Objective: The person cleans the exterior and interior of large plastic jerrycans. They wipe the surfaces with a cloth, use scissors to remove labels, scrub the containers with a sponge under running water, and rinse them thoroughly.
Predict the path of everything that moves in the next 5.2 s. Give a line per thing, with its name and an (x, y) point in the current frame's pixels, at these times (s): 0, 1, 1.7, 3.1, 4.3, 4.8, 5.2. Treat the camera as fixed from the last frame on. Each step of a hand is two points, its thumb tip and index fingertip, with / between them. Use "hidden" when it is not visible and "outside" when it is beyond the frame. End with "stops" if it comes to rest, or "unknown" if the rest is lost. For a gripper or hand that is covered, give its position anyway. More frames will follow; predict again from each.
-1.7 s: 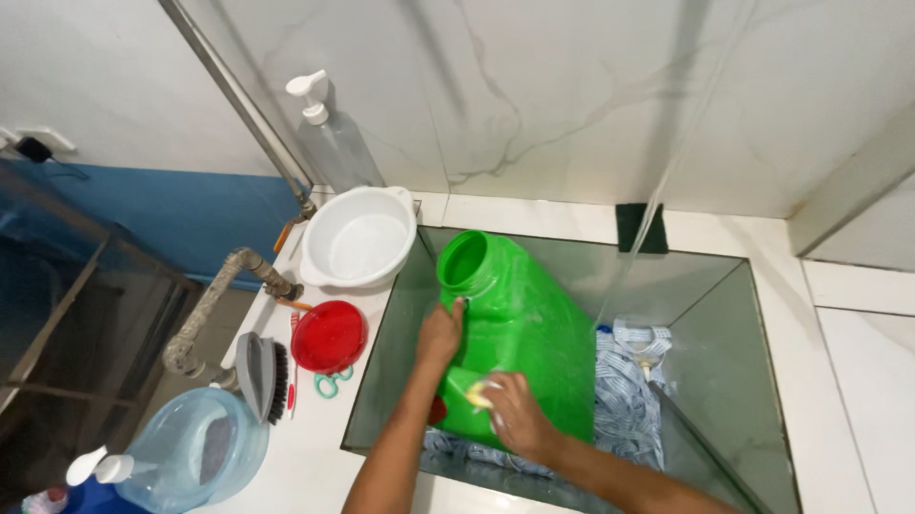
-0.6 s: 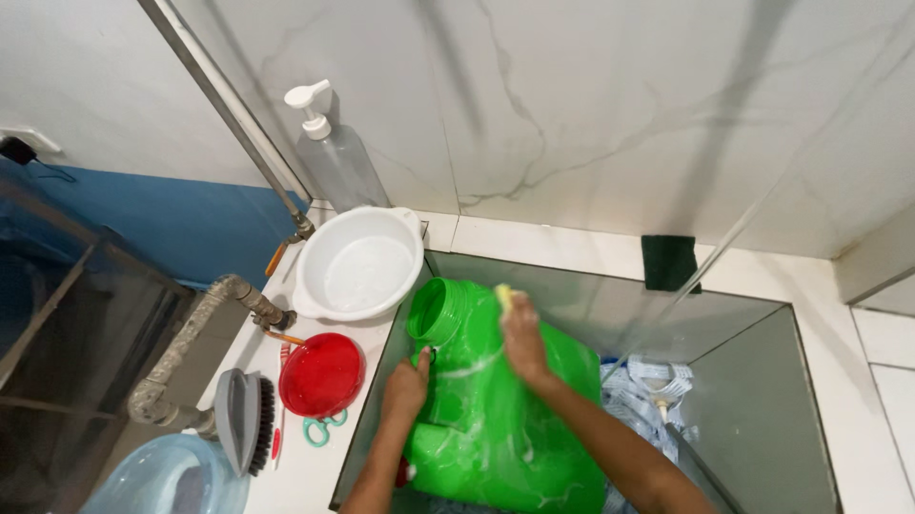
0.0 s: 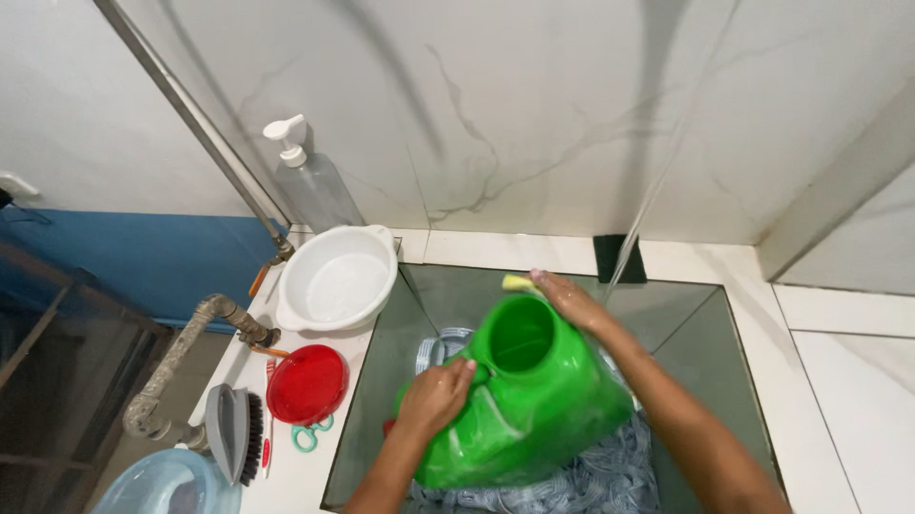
green plastic jerrycan: (518, 397) (512, 420) (505, 403) (540, 411) (551, 405) (562, 403) (558, 398)
yellow and green sponge: (520, 284) (504, 307) (602, 363) (566, 367) hidden hidden (572, 303)
left hand: (473, 367)/(462, 377) (513, 348)/(493, 336) (474, 343)/(461, 327) (505, 324)/(489, 298) (558, 386)/(544, 365) (539, 354)/(537, 349) (561, 376)/(552, 352)
right hand: (539, 276)/(532, 280) (510, 315)/(509, 308) (594, 352)/(575, 358) (563, 403)/(554, 354) (545, 269)/(550, 281) (547, 321)/(556, 327) (560, 248)/(547, 271)

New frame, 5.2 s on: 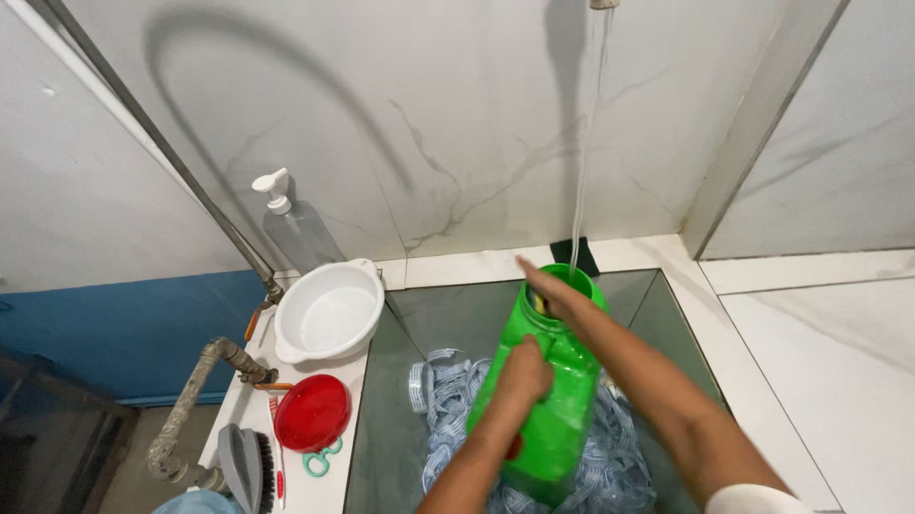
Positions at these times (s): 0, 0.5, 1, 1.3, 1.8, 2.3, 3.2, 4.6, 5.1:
green plastic jerrycan: (543, 385) (517, 401) (489, 417) (485, 420) (496, 416) (504, 404) (498, 407) (531, 401) (524, 405)
yellow and green sponge: (540, 303) (503, 311) (527, 349) (547, 347) (543, 374) (527, 305) (474, 301) (558, 316) (568, 326)
left hand: (542, 365)/(531, 346) (466, 371)/(460, 365) (425, 407)/(419, 406) (420, 399)/(413, 399) (439, 367)/(427, 391) (445, 360)/(448, 377) (470, 352)/(448, 330) (510, 369)/(479, 362) (516, 373)/(499, 371)
right hand: (522, 256)/(514, 280) (508, 314)/(524, 313) (519, 391)/(514, 382) (533, 353)/(534, 340) (524, 373)/(531, 365) (528, 310)/(526, 302) (483, 302)/(485, 298) (570, 308)/(562, 318) (572, 332)/(578, 318)

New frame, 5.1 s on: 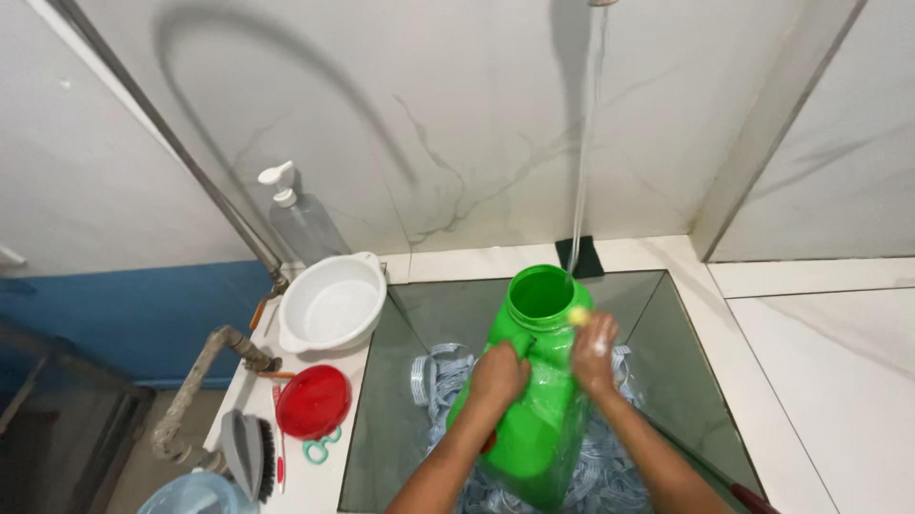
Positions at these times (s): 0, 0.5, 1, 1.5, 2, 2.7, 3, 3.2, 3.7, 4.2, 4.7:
green plastic jerrycan: (532, 393) (527, 374) (519, 378) (536, 381) (536, 385) (553, 376) (578, 371) (580, 371) (563, 362) (541, 377) (481, 299)
yellow and green sponge: (579, 317) (418, 287) (326, 302) stops
left hand: (525, 362)/(508, 359) (510, 348)/(505, 346) (510, 343)/(497, 345) (537, 348)/(519, 346) (527, 367)/(505, 363) (545, 335)/(528, 318) (589, 323)/(572, 295) (591, 323)/(586, 296) (552, 304)/(548, 296) (515, 339)/(516, 342) (384, 370)/(414, 376)
right hand: (583, 323)/(589, 308) (434, 297)/(435, 286) (563, 249)/(552, 254) (573, 257)/(560, 263) (574, 249)/(564, 254) (572, 250)/(565, 257) (577, 250)/(563, 259) (566, 252)/(553, 261) (574, 253)/(568, 262) (533, 328)/(528, 292) (536, 197)/(553, 158)

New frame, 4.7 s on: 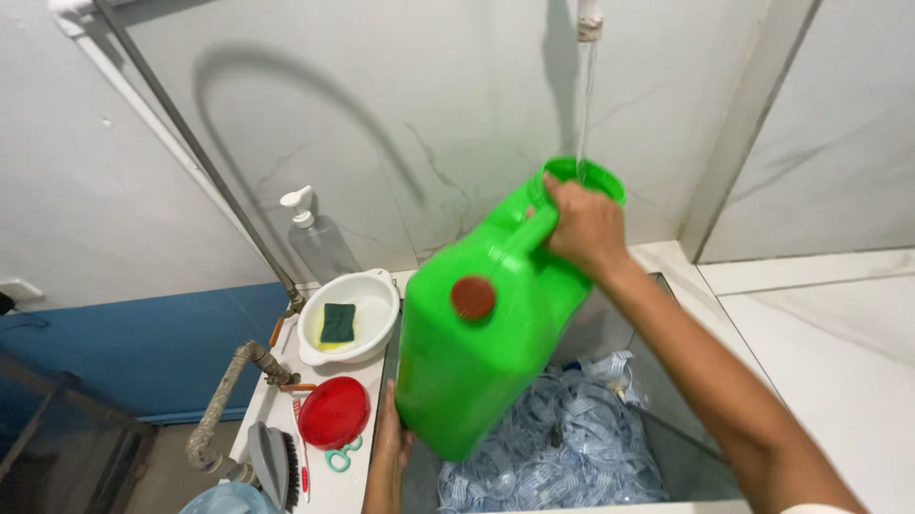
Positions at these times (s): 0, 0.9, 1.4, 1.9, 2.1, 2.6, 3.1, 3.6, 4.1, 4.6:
green plastic jerrycan: (489, 314) (454, 331) (466, 316) (458, 318) (486, 359) (547, 320) (552, 266) (546, 381) (548, 382) (568, 379)
left hand: (396, 390)/(425, 397) (287, 413)/(326, 394) (311, 407)/(341, 397) (302, 415)/(331, 401) (327, 412)/(355, 401) (484, 252)/(456, 208) (512, 170)/(477, 127) (520, 353)/(501, 334) (524, 342)/(506, 337) (566, 342)/(552, 328)
right hand: (537, 215)/(550, 180) (557, 205)/(569, 204) (559, 201)/(573, 205) (549, 207)/(562, 209) (561, 262)/(571, 232) (576, 325)/(587, 307) (598, 309)/(595, 300) (539, 330)/(537, 297) (564, 293)/(554, 296) (567, 261)/(562, 268)

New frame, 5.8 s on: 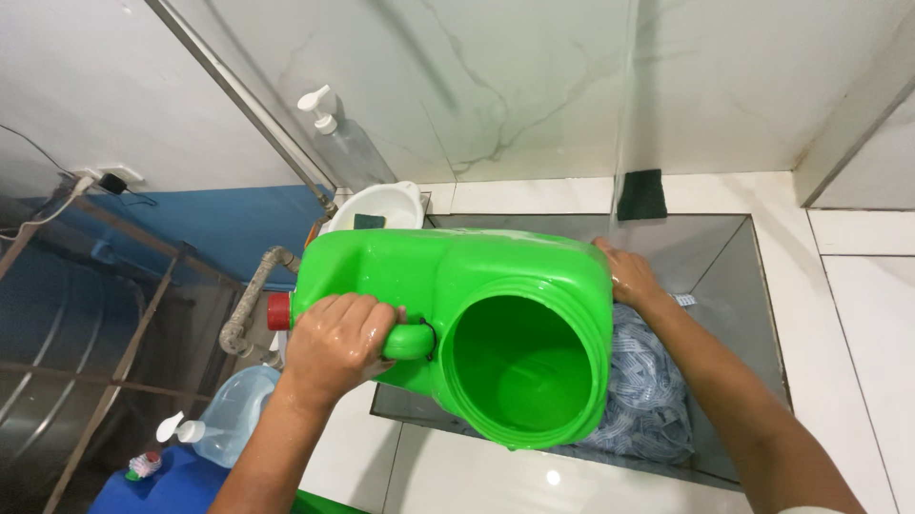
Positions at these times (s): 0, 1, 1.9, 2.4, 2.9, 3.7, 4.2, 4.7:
green plastic jerrycan: (465, 326) (515, 359) (517, 352) (500, 330) (420, 310) (419, 315) (426, 326) (422, 315)
scissors with teal handles: (355, 360) (355, 360) (386, 329) (584, 183) (644, 286) (636, 288) (632, 312) (631, 301)
printed plastic spout seal: hidden hidden hidden hidden (571, 285) (581, 290) (587, 308) (576, 278)
left hand: (397, 311)/(379, 324) (485, 348)/(476, 335) (481, 353)/(472, 344) (450, 313)/(443, 293) (305, 272)/(294, 255) (297, 275)/(295, 267) (298, 277)/(294, 273) (292, 283)/(291, 279)
right hand: (591, 270)/(599, 253) (468, 290)/(473, 289) (415, 326)/(421, 317) (597, 190)/(605, 201) (658, 301)/(661, 275) (657, 286)/(657, 275) (664, 326)/(658, 307) (648, 323)/(660, 298)

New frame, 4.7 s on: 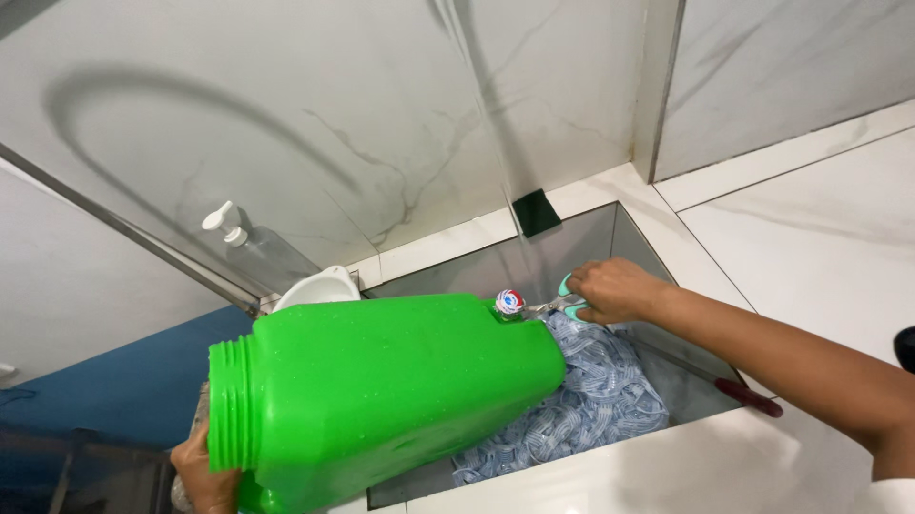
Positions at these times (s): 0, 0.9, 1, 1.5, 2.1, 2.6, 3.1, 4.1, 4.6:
green plastic jerrycan: (383, 393) (370, 389) (378, 388) (391, 389) (427, 375) (514, 351) (533, 334) (476, 309) (481, 222)
scissors with teal handles: (559, 301) (519, 270) (510, 271) (494, 268) (572, 263) (702, 243) (702, 243) (702, 243) hidden
printed plastic spout seal: (509, 303) (494, 285) (495, 285) (492, 280) (597, 290) hidden hidden hidden hidden
orange valve lever: (278, 403) (278, 403) (278, 403) (278, 403) (278, 403) (278, 403) (278, 403) (283, 381) (286, 393)
left hand: (234, 414)/(231, 411) (235, 429)/(226, 429) (239, 433)/(226, 425) (266, 445)/(247, 435) (320, 417)/(311, 415) (470, 341)/(458, 344) (516, 293)/(494, 289) (291, 386)/(293, 378) (286, 383)/(286, 373)
right hand: (580, 316)/(581, 292) (522, 289)/(518, 274) (513, 287)/(507, 272) (508, 276)/(510, 264) (575, 265)/(593, 271) (595, 232)/(592, 229) (502, 220)/(500, 229) (469, 239)/(460, 209) (491, 222)/(497, 202)

